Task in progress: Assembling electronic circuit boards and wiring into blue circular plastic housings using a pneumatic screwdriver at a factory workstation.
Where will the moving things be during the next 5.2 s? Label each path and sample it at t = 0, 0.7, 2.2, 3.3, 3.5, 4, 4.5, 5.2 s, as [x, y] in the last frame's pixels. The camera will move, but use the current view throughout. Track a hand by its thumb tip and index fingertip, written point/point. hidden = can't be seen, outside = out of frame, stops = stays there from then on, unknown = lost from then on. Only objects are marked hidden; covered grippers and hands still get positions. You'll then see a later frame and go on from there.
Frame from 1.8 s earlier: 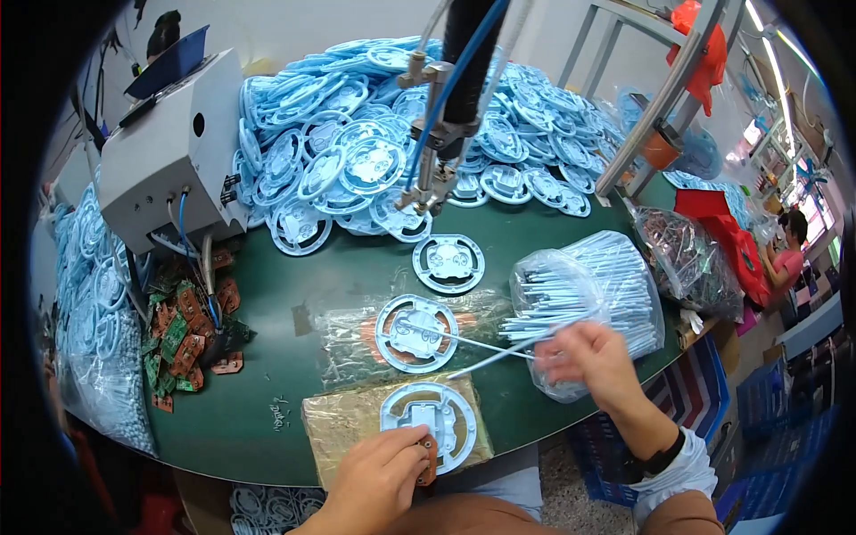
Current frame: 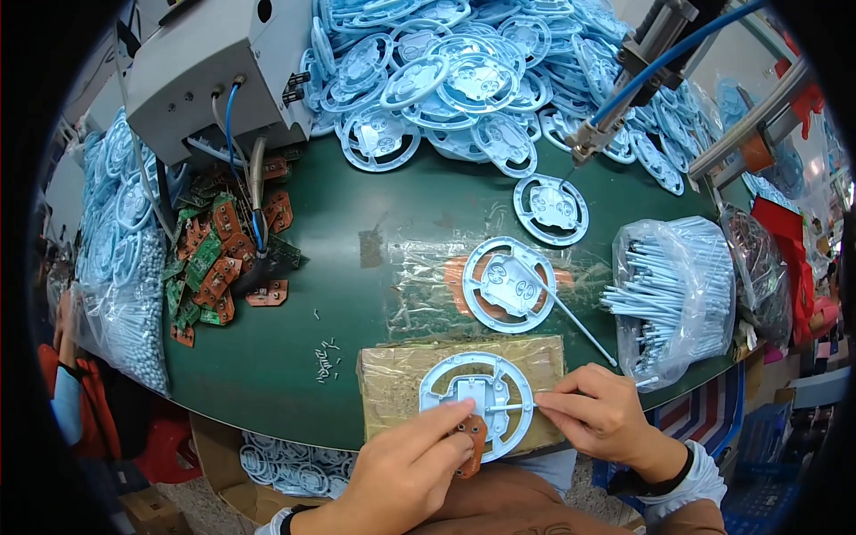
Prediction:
small orange circuit board: [471, 445] [479, 406] [487, 394] [481, 404] stops
black pneumatic screwdriver: [655, 60] [655, 60] [550, 476] [673, 498] [418, 516] [416, 422] outside outside
left hand: [465, 453]/[472, 440] [476, 443]/[477, 411] [486, 447]/[505, 411] [478, 461]/[478, 427] [477, 468]/[468, 421] [467, 468]/[463, 420] [475, 468]/[466, 420] [480, 464]/[468, 415]

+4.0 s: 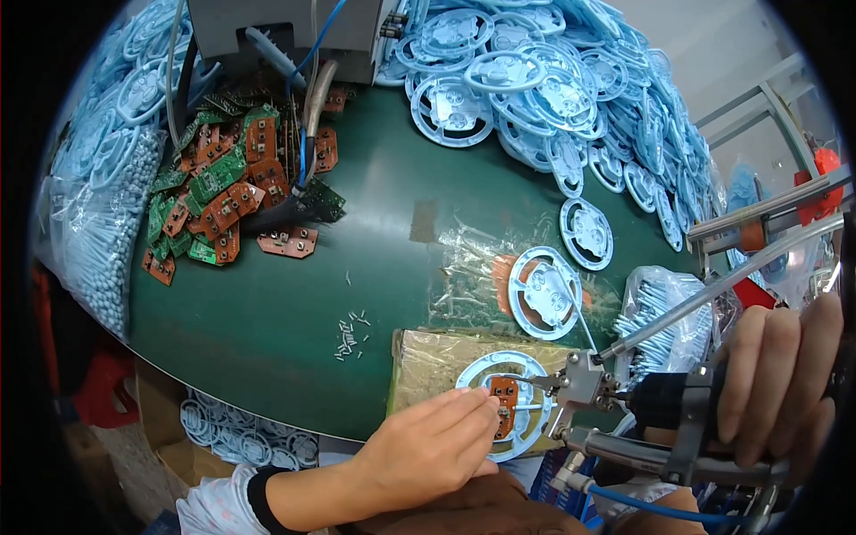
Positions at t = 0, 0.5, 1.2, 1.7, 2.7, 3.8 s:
black pneumatic screwdriver: [669, 404] [705, 495] [673, 516] outside [661, 496] [670, 503]
left hand: [481, 467]/[490, 418] [487, 467]/[491, 418] [493, 463]/[497, 413] [515, 465]/[526, 431] [488, 460]/[495, 416] [491, 457]/[496, 414]

